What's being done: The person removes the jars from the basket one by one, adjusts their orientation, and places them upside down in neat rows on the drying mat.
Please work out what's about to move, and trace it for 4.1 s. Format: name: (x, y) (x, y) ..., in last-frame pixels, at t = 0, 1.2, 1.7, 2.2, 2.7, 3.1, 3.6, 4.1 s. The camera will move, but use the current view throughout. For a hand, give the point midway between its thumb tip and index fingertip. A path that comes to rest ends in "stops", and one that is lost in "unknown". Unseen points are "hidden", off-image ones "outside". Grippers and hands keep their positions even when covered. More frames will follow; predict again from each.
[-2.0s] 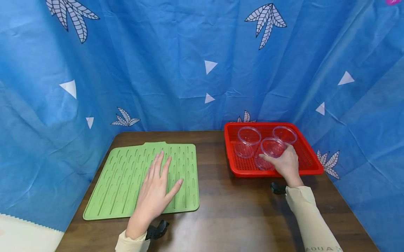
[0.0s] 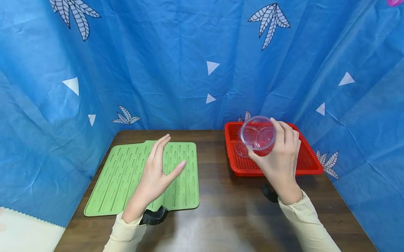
clear plastic jar: (259, 135) (226, 146) (222, 145) (216, 145) (210, 144) (210, 146) (209, 149) (202, 147)
left hand: (177, 150) (211, 145) (207, 144) (202, 143) (194, 142) (194, 142) (193, 144) (185, 150)
right hand: (261, 134) (208, 145) (204, 145) (202, 156) (231, 137) (227, 138) (226, 141) (221, 139)

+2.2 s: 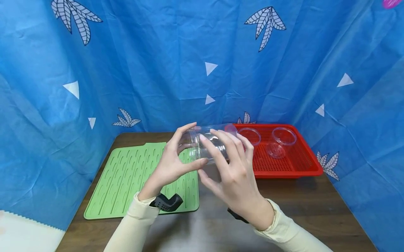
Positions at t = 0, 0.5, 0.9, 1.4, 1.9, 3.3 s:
clear plastic jar: (213, 143) (208, 143) (209, 145) (207, 147) (201, 146) (154, 131)
left hand: (200, 142) (192, 141) (193, 141) (191, 143) (184, 150) (143, 176)
right hand: (200, 154) (228, 135) (225, 137) (224, 140) (219, 138) (153, 124)

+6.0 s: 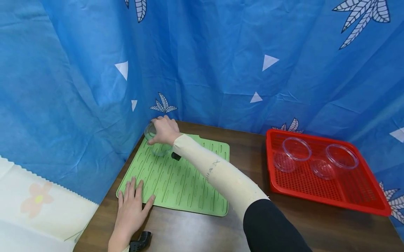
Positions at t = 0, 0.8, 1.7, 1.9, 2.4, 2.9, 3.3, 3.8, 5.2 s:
clear plastic jar: (292, 155) (292, 155) (292, 155) (292, 155) (292, 155) (292, 155) (292, 155) (295, 154) (304, 146)
right hand: (147, 132) (152, 124) (214, 102) (232, 102) (283, 108) (312, 126) (309, 139) (304, 148) (311, 143)

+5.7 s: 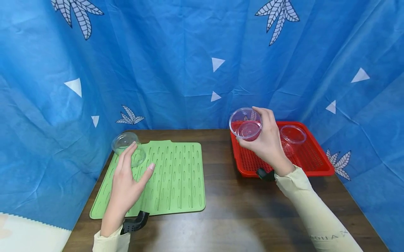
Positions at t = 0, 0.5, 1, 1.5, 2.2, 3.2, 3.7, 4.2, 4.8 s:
clear plastic jar: (246, 125) (233, 129) (225, 133) (223, 136) (218, 141) (215, 149) (215, 148) (210, 145) (192, 135)
left hand: (143, 155) (170, 138) (199, 135) (205, 137) (201, 141) (196, 147) (195, 146) (188, 147) (169, 163)
right hand: (246, 124) (228, 129) (206, 134) (204, 132) (203, 144) (229, 140) (228, 140) (225, 138) (202, 128)

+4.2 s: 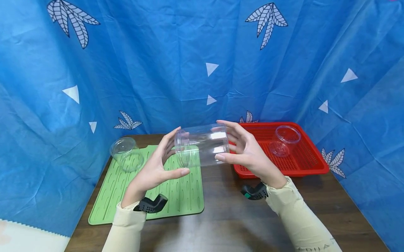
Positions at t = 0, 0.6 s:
clear plastic jar: (202, 146) (184, 135)
left hand: (182, 149) (164, 166)
right hand: (217, 138) (195, 129)

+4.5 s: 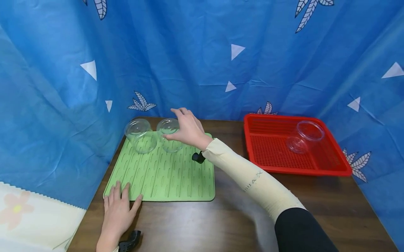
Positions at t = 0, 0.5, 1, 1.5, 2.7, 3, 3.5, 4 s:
right hand: (165, 122) (191, 109) (231, 100) (275, 97) (319, 130) stops

